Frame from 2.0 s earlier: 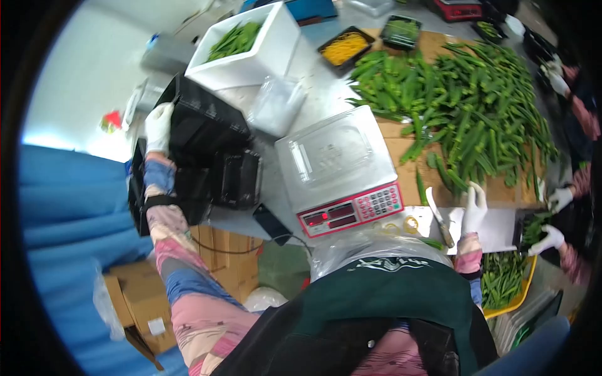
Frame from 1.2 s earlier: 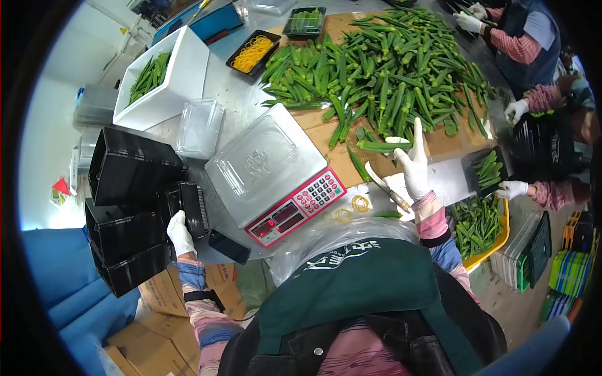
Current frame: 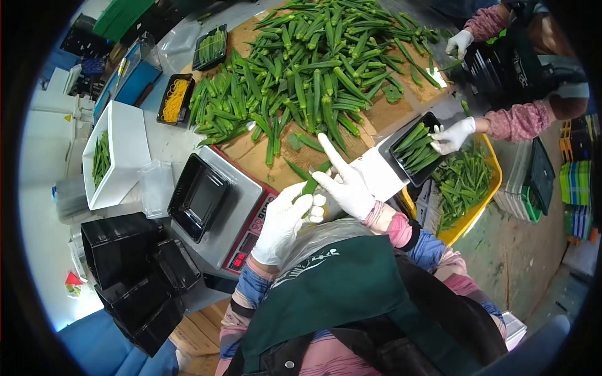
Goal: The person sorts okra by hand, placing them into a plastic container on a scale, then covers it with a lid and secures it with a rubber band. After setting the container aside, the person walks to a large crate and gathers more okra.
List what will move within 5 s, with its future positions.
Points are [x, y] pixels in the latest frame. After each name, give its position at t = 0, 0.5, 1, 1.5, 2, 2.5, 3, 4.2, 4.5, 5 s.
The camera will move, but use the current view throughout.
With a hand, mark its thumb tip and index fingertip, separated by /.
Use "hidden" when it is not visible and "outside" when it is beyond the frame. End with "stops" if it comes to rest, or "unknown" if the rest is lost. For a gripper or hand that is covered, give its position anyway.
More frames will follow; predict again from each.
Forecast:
black tray filled with okra: [419, 148] [419, 148] [419, 148] [433, 141] [434, 143] [373, 143] stops
bunch of okra pods: [313, 182] [300, 174] [301, 168] [296, 165] [291, 163] [290, 164] [295, 165] [262, 182] [279, 169] [279, 169]
left hand: [309, 198]/[314, 186] [302, 188]/[306, 174] [305, 179]/[310, 166] [303, 179]/[307, 168] [295, 176]/[300, 166] [294, 176]/[298, 165] [297, 175]/[303, 163] [282, 179]/[289, 174] [307, 168]/[311, 171] [301, 155]/[306, 148]
right hand: [315, 180]/[323, 136] [382, 156]/[381, 160] [371, 154]/[371, 152] [426, 151]/[428, 148] [423, 156]/[427, 149] [451, 142]/[449, 142] [426, 177]/[431, 170] [449, 159]/[459, 147] [349, 113]/[353, 110] [328, 137]/[324, 140]

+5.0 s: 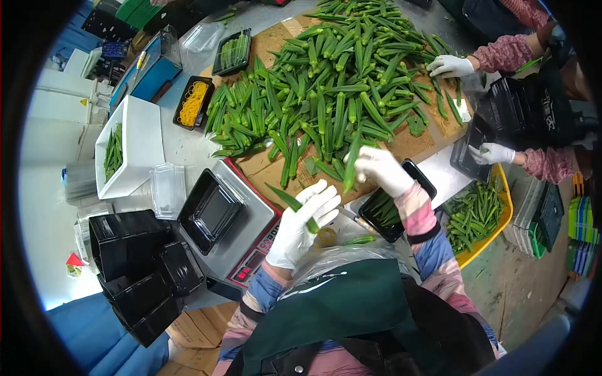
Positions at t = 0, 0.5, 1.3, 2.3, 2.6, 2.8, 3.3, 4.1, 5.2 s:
bunch of okra pods: [293, 205] [297, 206] [304, 198] [313, 193] [302, 198] [304, 199] [308, 198] [301, 203] [298, 200]
left hand: [317, 195]/[323, 184] [311, 201]/[319, 193] [316, 197]/[321, 184] [322, 199]/[328, 187] [314, 197]/[319, 187] [316, 198]/[320, 189] [321, 198]/[325, 185] [311, 208]/[320, 193] [298, 201]/[315, 188]
right hand: [347, 177]/[342, 177] [335, 108]/[344, 111] [351, 188]/[339, 171] [330, 207]/[322, 192] [378, 139]/[377, 125] [381, 132]/[381, 120] [407, 150]/[391, 152] [382, 146]/[375, 147] [358, 146]/[353, 139]

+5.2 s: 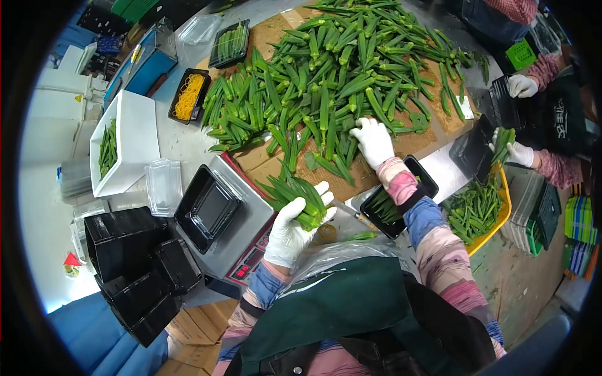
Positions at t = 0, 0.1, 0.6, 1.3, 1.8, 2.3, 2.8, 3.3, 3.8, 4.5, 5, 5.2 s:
bunch of okra pods: [298, 197] [295, 198] [302, 197] [272, 201] [285, 200] [278, 194] [215, 211] stops
left hand: [300, 200]/[317, 186] [296, 201]/[310, 184] [307, 200]/[321, 181] [259, 213]/[278, 187] [275, 212]/[292, 187] [269, 210]/[275, 196] [174, 238]/[198, 221] [159, 273]/[161, 258] [159, 251]/[164, 236] [164, 242]/[170, 226] [164, 235]/[169, 217] [162, 240]/[167, 225]
right hand: [359, 141]/[355, 133] [366, 142]/[363, 131] [345, 189]/[340, 173] [333, 137]/[341, 135] [368, 151]/[338, 146] [272, 228]/[271, 178] [189, 216]/[185, 199] [313, 61]/[314, 62] [331, 47]/[328, 49] [447, 150]/[440, 148] [414, 123]/[416, 120] [383, 96]/[393, 100]

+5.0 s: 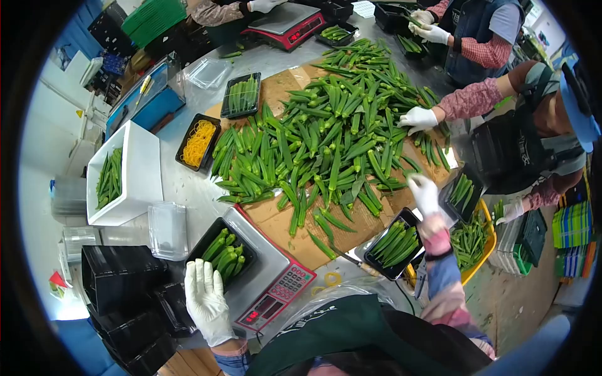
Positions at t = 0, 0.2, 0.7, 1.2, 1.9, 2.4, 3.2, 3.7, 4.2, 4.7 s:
pair of okra pods: hidden hidden hidden [397, 164] [201, 260] [199, 257] hidden hidden hidden hidden
short okra pod: hidden hidden hidden hidden hidden hidden [227, 259] [235, 251] [235, 264] [201, 298]
long okra pod: hidden hidden hidden hidden hidden hidden hidden [310, 166] [263, 222] [218, 294]
left hand: [188, 280]/[190, 263] [183, 285]/[186, 270] [191, 277]/[196, 262] [194, 281]/[198, 264] [169, 312]/[170, 297] [167, 299]/[168, 283] [237, 264]/[236, 254] [243, 256]/[251, 247] [240, 268]/[246, 251] [214, 290]/[214, 280]
right hand: [409, 180]/[410, 176] [381, 156]/[389, 159] [377, 162]/[387, 159] [407, 165]/[386, 155] [225, 265]/[209, 260] [266, 186]/[269, 174] [305, 139]/[315, 133] [329, 173]/[327, 169] [286, 230]/[279, 222] [284, 298]/[286, 302]

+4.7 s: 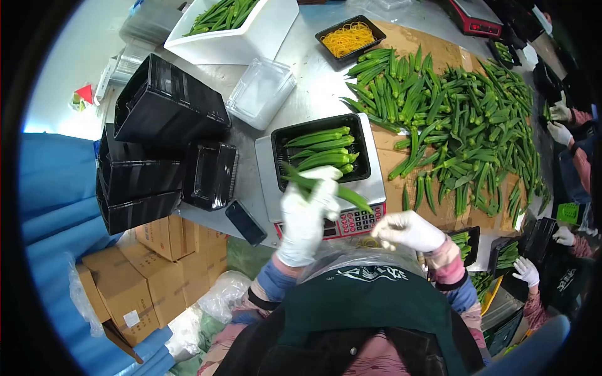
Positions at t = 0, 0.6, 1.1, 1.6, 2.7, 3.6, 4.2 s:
short okra pod: [299, 181] [242, 180] [256, 154] [292, 141] hidden hidden hidden
long okra pod: [339, 191] [315, 142] [307, 155] hidden hidden hidden hidden
green okra pod: hidden hidden hidden hidden [363, 168] [390, 212] [473, 302]
left hand: [329, 182]/[330, 171] [248, 174]/[250, 159] [275, 149]/[277, 139] [301, 147]/[281, 128] [319, 165]/[316, 144] [372, 200]/[370, 196] [420, 232]/[417, 230]
right hand: [379, 234]/[375, 239] [343, 150]/[337, 137] [361, 180]/[361, 157] [316, 152]/[311, 134] [380, 180]/[372, 167] [391, 219]/[386, 209] [472, 308]/[470, 303]

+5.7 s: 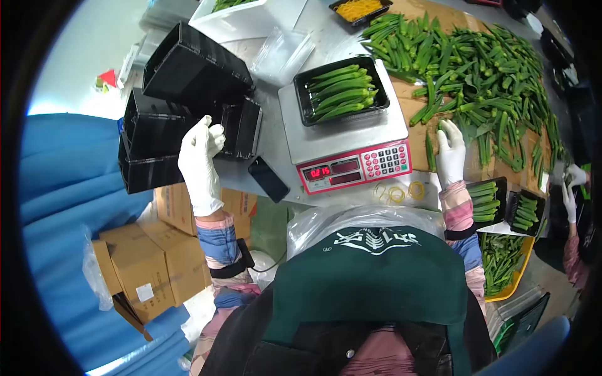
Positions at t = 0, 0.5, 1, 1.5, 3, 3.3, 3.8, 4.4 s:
left hand: [202, 127]/[208, 121] [221, 120]/[228, 118] [262, 75]/[262, 70] [290, 59]/[287, 62] [289, 58]/[288, 63] [291, 59]/[285, 63] [291, 57]/[287, 61] [268, 50]/[266, 51]
right hand: [439, 132]/[442, 123] [410, 135]/[409, 126] [429, 169]/[428, 164] [428, 175]/[426, 174] [422, 174]/[422, 173] stops

